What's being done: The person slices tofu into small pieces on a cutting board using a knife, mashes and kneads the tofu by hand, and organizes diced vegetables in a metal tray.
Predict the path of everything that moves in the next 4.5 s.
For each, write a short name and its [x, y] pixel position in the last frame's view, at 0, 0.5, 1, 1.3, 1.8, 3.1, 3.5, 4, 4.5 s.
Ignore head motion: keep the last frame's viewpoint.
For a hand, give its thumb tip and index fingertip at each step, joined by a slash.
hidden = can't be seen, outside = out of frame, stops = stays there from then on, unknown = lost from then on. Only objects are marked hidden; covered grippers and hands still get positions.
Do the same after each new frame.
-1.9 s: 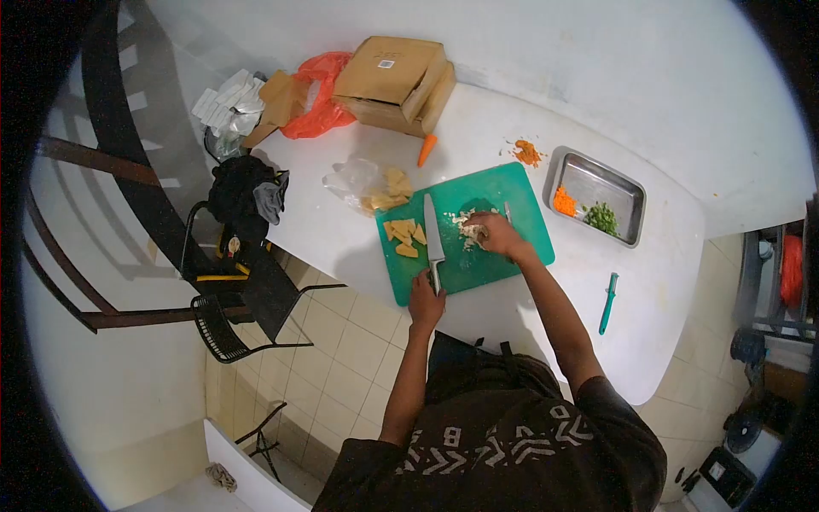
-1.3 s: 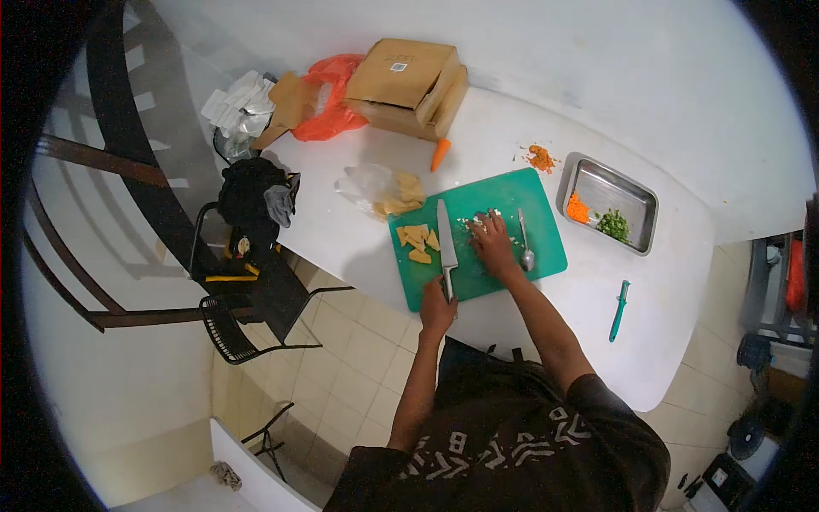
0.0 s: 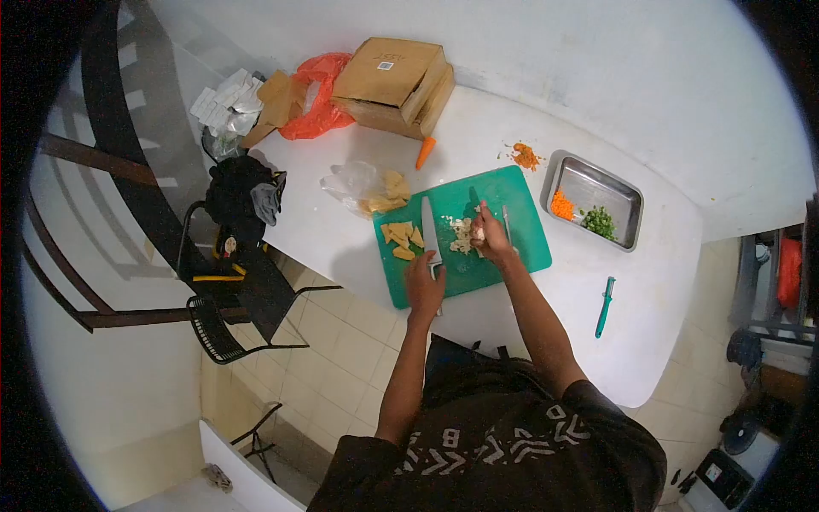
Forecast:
left hand: [442, 267]/[431, 251] [455, 224]/[460, 222] [458, 210]/[473, 202] [468, 215]/[479, 209] [440, 208]/[458, 197] [460, 224]/[467, 213] stops
right hand: [483, 201]/[477, 222] [488, 200]/[474, 208] [460, 238]/[462, 209] [473, 211]/[470, 195] [457, 221]/[454, 199] [480, 215]/[471, 208] [475, 222]/[474, 216] [479, 222]/[477, 225] [468, 226]/[470, 221]

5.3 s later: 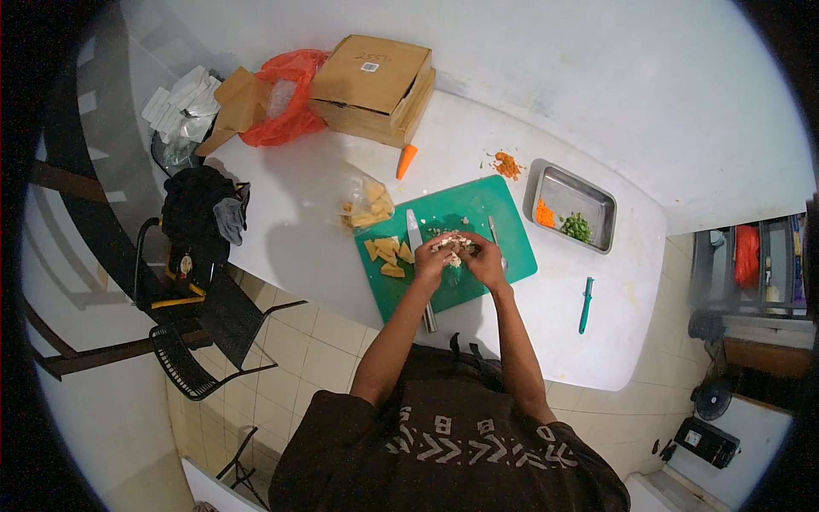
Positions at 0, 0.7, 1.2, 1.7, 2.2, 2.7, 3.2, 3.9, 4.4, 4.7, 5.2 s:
left hand: [452, 242]/[453, 233] [454, 240]/[455, 232] [455, 242]/[455, 231] [458, 241]/[459, 237] [460, 241]/[458, 236] [458, 241]/[462, 235] [464, 246]/[461, 232] [459, 241]/[461, 239] [445, 225]/[466, 234] [457, 248]/[458, 239] [451, 252]/[457, 243]

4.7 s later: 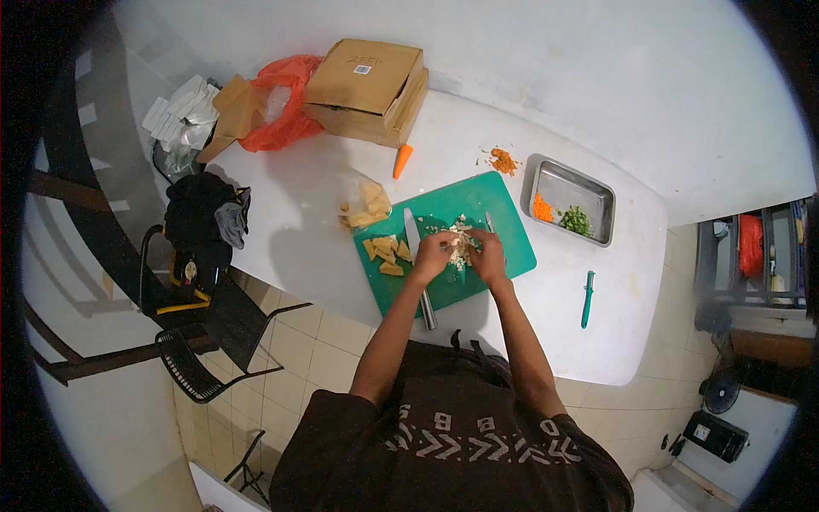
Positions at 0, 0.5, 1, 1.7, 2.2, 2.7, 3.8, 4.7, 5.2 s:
left hand: [455, 245]/[455, 236] [449, 249]/[455, 240] [451, 241]/[455, 233] [448, 248]/[451, 238] [452, 247]/[457, 237] [450, 243]/[456, 236] [418, 222]/[451, 222] [436, 212]/[444, 205] [465, 231]/[462, 213]
right hand: [469, 247]/[468, 230] [467, 250]/[460, 240] [462, 249]/[460, 229] [469, 250]/[468, 241] [474, 246]/[468, 236] [468, 244]/[465, 239] [461, 246]/[464, 223] [479, 236]/[472, 215] [502, 228]/[503, 216]

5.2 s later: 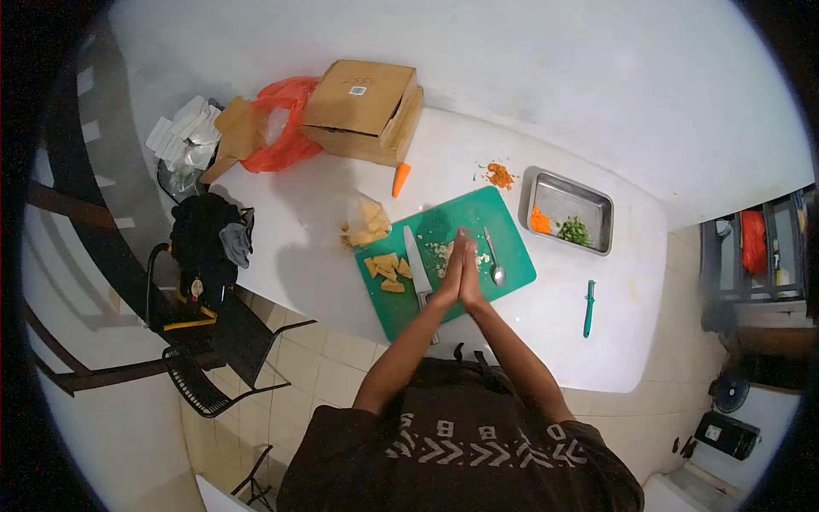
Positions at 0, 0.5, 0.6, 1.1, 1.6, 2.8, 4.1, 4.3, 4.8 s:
metal spoon: [494, 259] [490, 243] [490, 246] [509, 239] [515, 263] [480, 274] [471, 277] stops
left hand: [461, 248]/[460, 230] [415, 242]/[419, 229] [418, 242]/[422, 232] [461, 240]/[446, 218] [473, 275]/[452, 253] [471, 294]/[454, 269] [457, 293]/[442, 273] [454, 290]/[445, 276] [449, 295]/[445, 280]
right hand: [498, 243]/[499, 231] [495, 242]/[500, 238] [491, 246]/[500, 245] [509, 249]/[505, 248] [517, 282]/[513, 272] [490, 284]/[480, 273] [479, 279]/[477, 277] [477, 288]/[471, 286] [475, 284]/[473, 283]

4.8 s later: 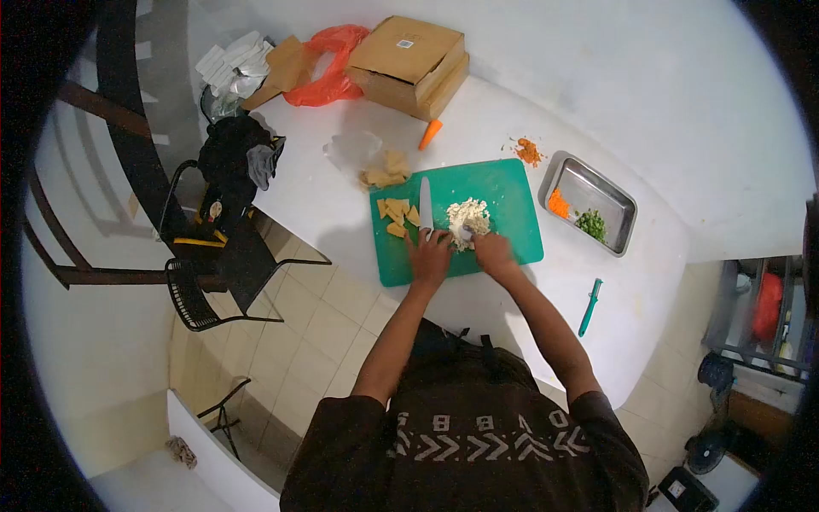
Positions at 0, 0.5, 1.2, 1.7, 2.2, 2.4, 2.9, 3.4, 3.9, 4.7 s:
metal spoon: [468, 233] [465, 235] [456, 230] [468, 223] [465, 226] [466, 220] [476, 209] [481, 209] [466, 217] [476, 215]
left hand: [451, 251]/[450, 235] [444, 244]/[445, 232] [437, 244]/[440, 219] [438, 244]/[443, 222] [437, 243]/[442, 221] [439, 243]/[444, 221] [437, 246]/[443, 224] [436, 236]/[449, 210] [437, 238]/[453, 219] [439, 242]/[447, 217]
right hand: [479, 246]/[478, 245] [475, 243]/[474, 241] [459, 247]/[456, 234] [469, 241]/[469, 231] [469, 245]/[466, 233] [469, 236]/[468, 230] [477, 233]/[477, 230] [483, 230]/[478, 221] [473, 231]/[473, 229] [477, 232]/[475, 222]

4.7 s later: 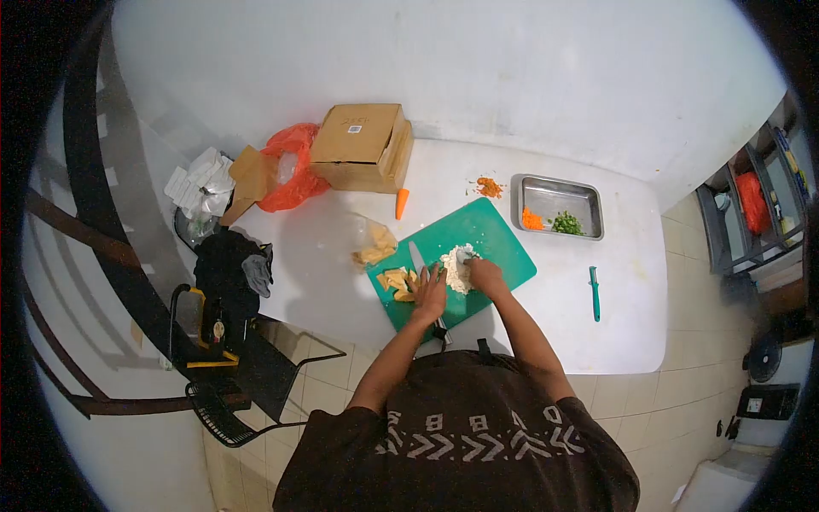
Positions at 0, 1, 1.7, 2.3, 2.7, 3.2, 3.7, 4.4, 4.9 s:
metal spoon: [466, 257] [455, 253] [463, 262] [465, 255] [462, 254] [484, 246] [480, 277] [479, 267] [482, 266]
left hand: [443, 294]/[442, 269] [444, 294]/[436, 261] [444, 295]/[437, 263] [443, 294]/[438, 263] [444, 294]/[438, 260] [451, 291]/[448, 262] [452, 286]/[452, 262] [453, 284]/[449, 262] [464, 295]/[468, 268]
right hand: [473, 271]/[467, 264] [466, 263]/[459, 261] [476, 266]/[468, 263] [479, 260]/[477, 251] [474, 256]/[469, 249] [493, 261]/[492, 248] [480, 283]/[482, 275] [485, 282]/[487, 267] [490, 279]/[491, 270]

